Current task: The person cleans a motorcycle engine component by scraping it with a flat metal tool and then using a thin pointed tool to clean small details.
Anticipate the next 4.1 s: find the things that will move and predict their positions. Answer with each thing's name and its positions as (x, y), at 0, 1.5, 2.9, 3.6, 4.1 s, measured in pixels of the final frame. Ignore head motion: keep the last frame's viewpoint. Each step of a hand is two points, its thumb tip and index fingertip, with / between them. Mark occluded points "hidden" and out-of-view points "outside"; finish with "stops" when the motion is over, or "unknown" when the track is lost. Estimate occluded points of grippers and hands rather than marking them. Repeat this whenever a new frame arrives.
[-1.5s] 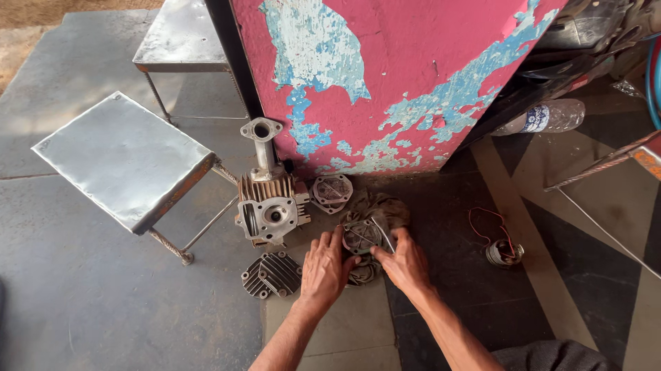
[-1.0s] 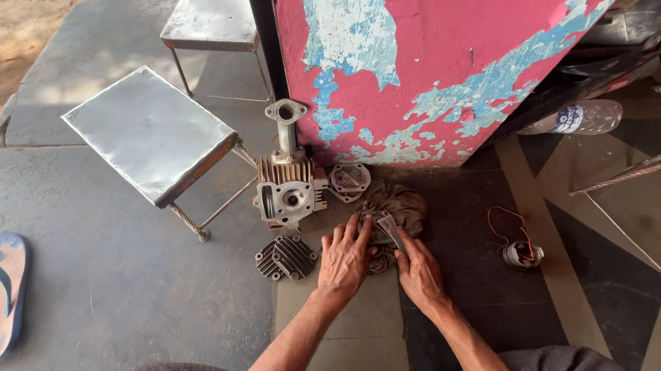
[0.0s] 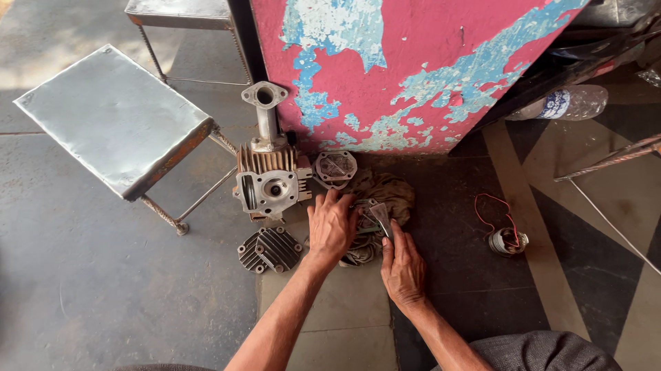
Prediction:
flat metal scraper: (382, 218) (391, 214) (394, 233) (387, 226) (386, 226)
left hand: (360, 211)/(355, 197) (358, 230)/(340, 204) (373, 235)/(342, 196) stops
right hand: (387, 240)/(393, 222) (393, 232)/(402, 215) (400, 255)/(401, 234) (398, 239)/(396, 223) (397, 238)/(395, 223)

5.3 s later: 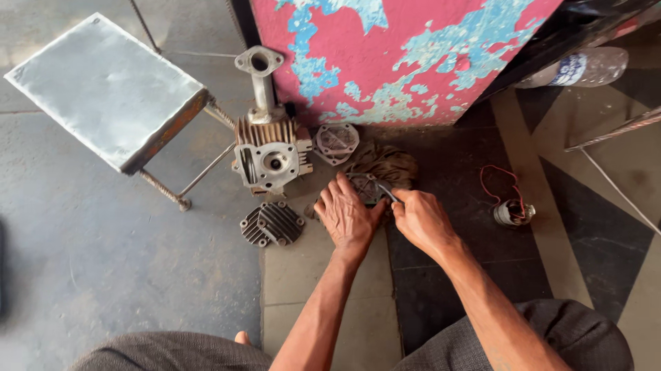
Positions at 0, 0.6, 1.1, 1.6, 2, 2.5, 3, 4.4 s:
flat metal scraper: (386, 193) (404, 202) (398, 210) (387, 194) (405, 200) (403, 200) (411, 205) (390, 199)
left hand: (385, 203)/(340, 173) (381, 214)/(344, 170) (381, 214)/(345, 174) (380, 216)/(346, 175) (378, 214)/(344, 174) (378, 213)/(344, 172) (375, 219)/(347, 171) (375, 219)/(346, 173)
right hand: (396, 204)/(394, 192) (410, 217)/(410, 200) (406, 222)/(406, 208) (393, 205)/(396, 193) (415, 217)/(418, 201) (410, 212)/(410, 199) (422, 218)/(424, 206) (402, 210)/(400, 199)

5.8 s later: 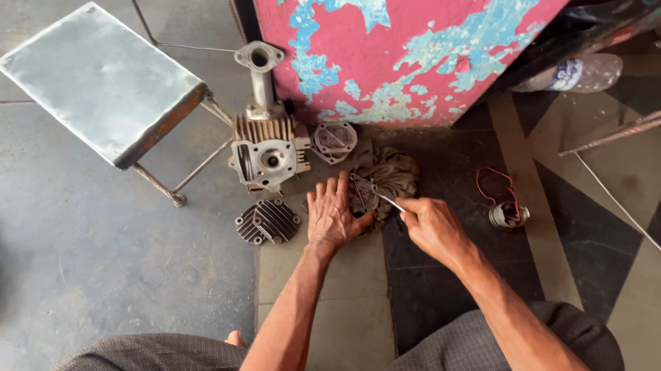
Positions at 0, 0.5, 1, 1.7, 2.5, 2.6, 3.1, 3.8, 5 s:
flat metal scraper: (389, 201) (390, 197) (389, 199) (385, 195) (394, 201) (401, 204) (400, 213) (385, 205) (380, 199)
right hand: (403, 212)/(400, 198) (406, 211)/(401, 195) (403, 213)/(399, 197) (402, 211)/(398, 197) (409, 220)/(408, 204) (413, 221)/(412, 203) (413, 230)/(413, 214) (399, 225)/(398, 212) (395, 217)/(395, 203)

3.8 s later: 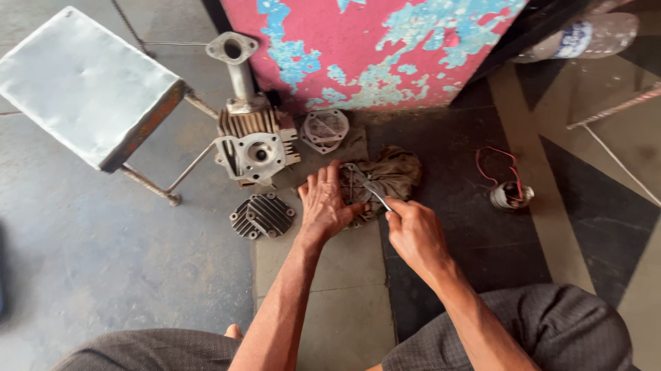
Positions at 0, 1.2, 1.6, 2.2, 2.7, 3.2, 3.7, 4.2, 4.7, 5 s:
flat metal scraper: (376, 194) (371, 187) (372, 188) (386, 204) (376, 198) (375, 198) (376, 192) (374, 193) (372, 192) (375, 200)
right hand: (391, 214)/(390, 200) (387, 206)/(387, 191) (388, 210)/(389, 195) (399, 225)/(400, 209) (386, 214)/(385, 199) (386, 214)/(384, 197) (387, 210)/(387, 195) (389, 219)/(388, 201) stops

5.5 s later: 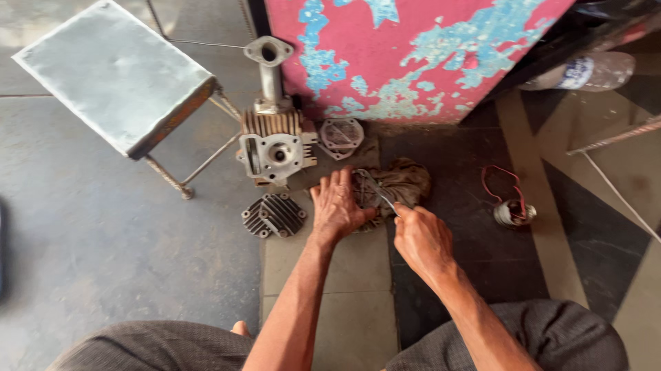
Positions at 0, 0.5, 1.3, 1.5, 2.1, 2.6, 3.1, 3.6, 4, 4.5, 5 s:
flat metal scraper: (383, 196) (386, 200) (384, 196) (384, 196) (395, 205) (406, 220) (395, 212) (392, 205) (389, 201) (392, 208) (388, 204)
right hand: (400, 221)/(399, 205) (397, 218)/(397, 202) (400, 218)/(400, 203) (401, 220)/(400, 203) (401, 214)/(401, 195) (418, 238)/(418, 221) (403, 233)/(405, 220) (405, 219)/(402, 208) (400, 220)/(401, 206) stops

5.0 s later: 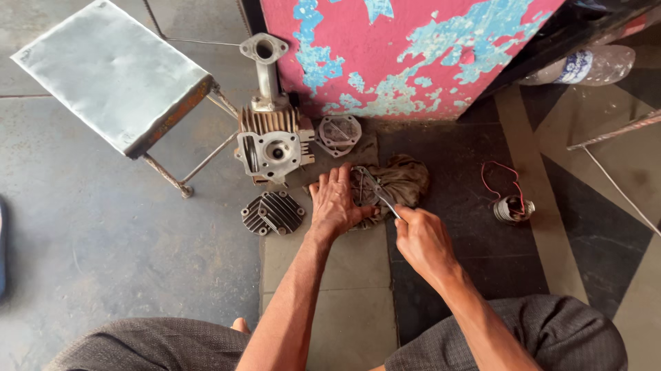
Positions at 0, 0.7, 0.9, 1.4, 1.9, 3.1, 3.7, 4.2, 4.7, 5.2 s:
flat metal scraper: (386, 203) (385, 205) (381, 195) (387, 208) (383, 198) (382, 216) (386, 203) (386, 208) (385, 194) (390, 204)

